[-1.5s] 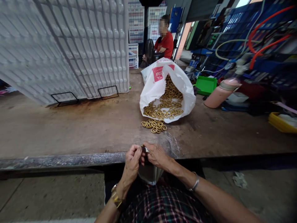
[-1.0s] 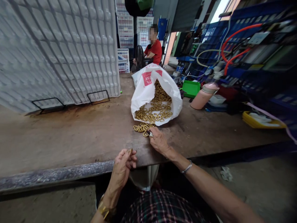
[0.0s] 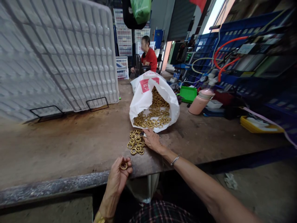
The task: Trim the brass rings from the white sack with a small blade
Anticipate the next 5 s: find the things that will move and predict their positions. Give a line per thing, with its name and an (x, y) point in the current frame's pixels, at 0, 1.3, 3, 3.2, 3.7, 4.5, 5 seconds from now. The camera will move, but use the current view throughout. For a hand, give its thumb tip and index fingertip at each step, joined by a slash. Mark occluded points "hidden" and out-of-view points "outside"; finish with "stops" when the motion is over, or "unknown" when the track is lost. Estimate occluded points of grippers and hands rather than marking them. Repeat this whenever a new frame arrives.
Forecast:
small blade with white-wrapped handle: (144, 135) (145, 138) (152, 134) (153, 133) (148, 144) (146, 152) (140, 156)
small bunch of brass rings: (123, 165) hidden (149, 139) (150, 139) (145, 147) (140, 155) (133, 166)
left hand: (125, 155)/(125, 159) (122, 157)/(122, 156) (151, 137)/(149, 140) (152, 138)/(152, 140) (146, 149)/(146, 151) (142, 156)/(141, 159) (134, 163)/(134, 167)
right hand: (144, 136)/(142, 132) (145, 140)/(143, 137) (148, 135)/(151, 141) (149, 134)/(152, 142) (145, 144)/(147, 149) (140, 153)/(141, 157) (135, 159)/(137, 163)

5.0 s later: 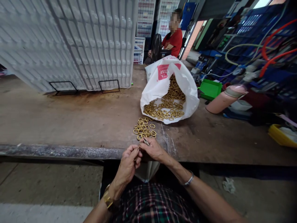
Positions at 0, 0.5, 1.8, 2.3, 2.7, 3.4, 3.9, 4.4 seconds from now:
small blade with white-wrapped handle: (146, 142) (146, 142) (158, 125) (155, 124) (146, 142) (144, 144) (145, 142) (141, 149)
small bunch of brass rings: (138, 149) (137, 150) (138, 159) (136, 158) (138, 146) stops
right hand: (140, 144)/(142, 148) (140, 142)/(139, 147) (158, 127)/(156, 125) (156, 126)/(155, 124) (146, 143)/(142, 141) (138, 144)/(141, 150) (140, 142)/(138, 146) (144, 151)/(140, 151)

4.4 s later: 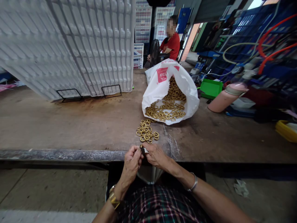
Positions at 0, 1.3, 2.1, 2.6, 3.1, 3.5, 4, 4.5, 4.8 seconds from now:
small blade with white-wrapped handle: (145, 151) (152, 129) (146, 143) (146, 144) (144, 150) (141, 152) (146, 146) (159, 132) (158, 132)
small bunch of brass rings: (141, 149) (137, 160) (138, 150) (138, 151) (135, 156) (137, 151) (140, 155) (135, 162) (136, 160)
left hand: (141, 147)/(141, 153) (138, 147)/(139, 150) (139, 148)/(139, 151) (138, 149)/(139, 154) (135, 149)/(136, 154) (136, 149)/(138, 153) (139, 152)/(140, 157) (138, 151)/(138, 149) (138, 149)/(139, 151)
right hand: (148, 152)/(143, 152) (151, 131)/(149, 129) (140, 144)/(142, 151) (140, 145)/(141, 150) (142, 151)/(140, 153) (144, 154)/(140, 153) (151, 150)/(147, 145) (159, 134)/(158, 134) (160, 135)/(158, 134)

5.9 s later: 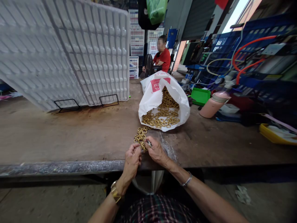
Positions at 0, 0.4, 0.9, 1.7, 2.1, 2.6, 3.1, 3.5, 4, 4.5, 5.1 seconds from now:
small blade with white-wrapped handle: (149, 142) (148, 145) (150, 144) (145, 151) (145, 152) (145, 147) (142, 153) (144, 148) stops
small bunch of brass rings: (140, 155) (141, 147) (143, 148) (141, 151) (142, 149) (144, 152) (138, 152) (140, 154) (134, 162) (136, 157) (136, 157)
left hand: (141, 146)/(140, 146) (142, 147)/(144, 149) (145, 146)/(144, 151) (141, 147)/(141, 151) (142, 147)/(141, 153) (143, 152)/(143, 158) (140, 150)/(140, 156) (139, 152)/(139, 158) (135, 150)/(135, 155) (136, 152)/(135, 155) (136, 152)/(137, 157)
right hand: (145, 143)/(144, 143) (143, 144)/(143, 148) (145, 143)/(146, 149) (147, 153)/(144, 152) (147, 153)/(144, 151) (149, 151)/(145, 148) (145, 154)/(141, 153) (145, 151)/(143, 152) (137, 149)/(139, 154) (137, 148)/(140, 157) (137, 150)/(138, 154)

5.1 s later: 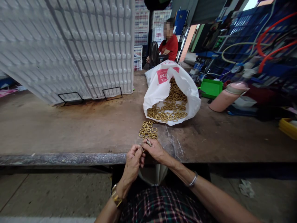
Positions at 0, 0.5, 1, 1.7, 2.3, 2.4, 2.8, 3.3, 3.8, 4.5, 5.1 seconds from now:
small blade with white-wrapped handle: (148, 142) (147, 144) (146, 145) (157, 127) (148, 140) (147, 140) (148, 141) (147, 144) (148, 143) (147, 143) (142, 151)
small bunch of brass rings: (142, 151) (142, 150) (143, 152) (136, 158) (135, 157) (138, 154) (140, 150) (139, 152) (138, 156) (137, 157) (139, 153)
left hand: (142, 147)/(142, 151) (141, 147)/(141, 151) (143, 149)/(142, 154) (137, 148)/(139, 148) (137, 146)/(137, 145) (140, 147)/(140, 145) (141, 147)/(142, 150) (140, 147)/(141, 150) (139, 147)/(140, 151) (139, 148)/(141, 152) (138, 149)/(139, 154)
right hand: (143, 144)/(144, 148) (146, 146)/(144, 148) (151, 149)/(147, 146) (156, 129)/(156, 127) (144, 143)/(143, 144) (143, 145)/(142, 145) (141, 142)/(143, 148) (141, 144)/(144, 150) (141, 142)/(144, 150) (142, 143)/(143, 149) (146, 152)/(143, 151)

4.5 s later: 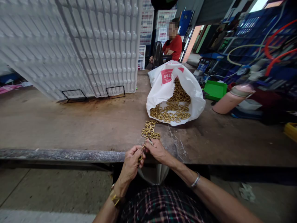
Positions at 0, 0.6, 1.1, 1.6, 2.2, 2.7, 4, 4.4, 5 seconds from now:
small blade with white-wrapped handle: (150, 142) (145, 150) (152, 139) (148, 139) (152, 139) stops
small bunch of brass rings: (141, 156) (142, 152) (139, 160) (137, 160) (138, 154) (140, 150) (142, 152) (141, 156) (140, 157)
right hand: (145, 142)/(146, 148) (149, 151)/(145, 150) (155, 142)/(151, 138) (151, 141)/(148, 138) (147, 141)/(145, 142) (144, 143)/(145, 148) stops

